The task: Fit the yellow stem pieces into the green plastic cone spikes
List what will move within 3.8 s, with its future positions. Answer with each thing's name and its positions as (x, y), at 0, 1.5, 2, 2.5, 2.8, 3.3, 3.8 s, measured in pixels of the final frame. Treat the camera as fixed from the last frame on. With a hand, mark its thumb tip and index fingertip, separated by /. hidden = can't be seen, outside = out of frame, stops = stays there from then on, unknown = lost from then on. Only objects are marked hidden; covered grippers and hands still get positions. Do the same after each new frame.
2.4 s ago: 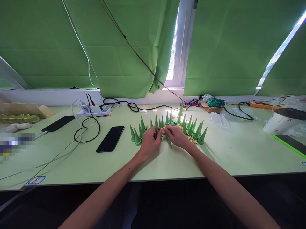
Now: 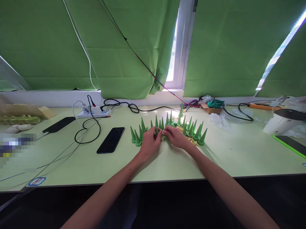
green plastic cone spike: (156, 132) (158, 132) (159, 132) (159, 132) (159, 133) (160, 136) (162, 137)
left hand: (162, 131)/(161, 134) (163, 132)/(162, 135) (164, 133)/(162, 136) (164, 133)/(162, 136) (163, 134)/(162, 137) (163, 137)/(163, 141) (167, 140)/(166, 137)

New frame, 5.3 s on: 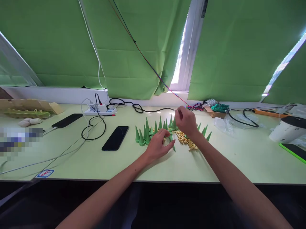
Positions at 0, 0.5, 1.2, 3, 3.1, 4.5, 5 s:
left hand: (174, 142)/(170, 139) (176, 152)/(172, 155) stops
right hand: (177, 112)/(177, 117) (174, 100)/(173, 103) (173, 107)/(173, 111) (176, 128)/(173, 128) (178, 128)/(174, 128) (180, 129)/(176, 125) (182, 128)/(177, 124)

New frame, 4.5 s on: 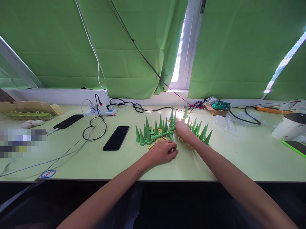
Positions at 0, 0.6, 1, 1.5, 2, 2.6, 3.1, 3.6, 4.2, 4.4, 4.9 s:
green plastic cone spike: (163, 134) (163, 134) (163, 134) (163, 134) (163, 134) (167, 135) (167, 136) (167, 135) (168, 136) (169, 139) (169, 139)
left hand: (176, 151)/(173, 154) (176, 151)/(174, 154) (175, 145)/(175, 148) (169, 129)/(170, 138) (171, 132)/(167, 135) (170, 137)/(166, 139) (171, 139)/(165, 141) (173, 137)/(165, 142) (170, 137)/(169, 140) stops
right hand: (181, 127)/(177, 124) (183, 126)/(178, 123) (184, 130)/(177, 126) (174, 138)/(170, 133) (176, 139)/(172, 134) (177, 134)/(175, 134) (180, 135)/(178, 132) (180, 136)/(178, 133) stops

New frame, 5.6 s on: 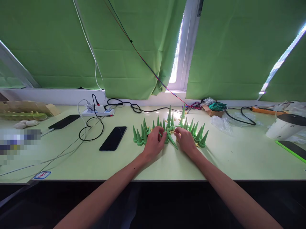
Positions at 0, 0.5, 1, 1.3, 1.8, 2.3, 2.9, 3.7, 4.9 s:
left hand: (166, 133)/(164, 134) (168, 135)/(167, 138) (168, 136)/(168, 139) (168, 136)/(168, 139) (168, 137)/(168, 140) (169, 137)/(169, 141) (171, 139)/(169, 144) (169, 139)/(171, 143) (171, 140)/(170, 140)

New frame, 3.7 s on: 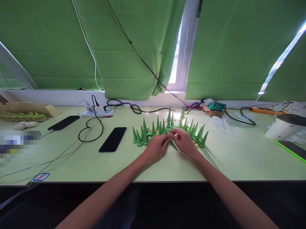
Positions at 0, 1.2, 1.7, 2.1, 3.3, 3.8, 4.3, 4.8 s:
green plastic cone spike: hidden (168, 139) (167, 138) (167, 138) (163, 135) (166, 136) (168, 138) (168, 138)
left hand: (169, 140)/(171, 143) (171, 140)/(170, 141) (171, 139)/(170, 141) (168, 136)/(169, 138) (166, 134)/(165, 134) (167, 139)/(166, 140) (167, 136)/(165, 139) (168, 136)/(165, 139)

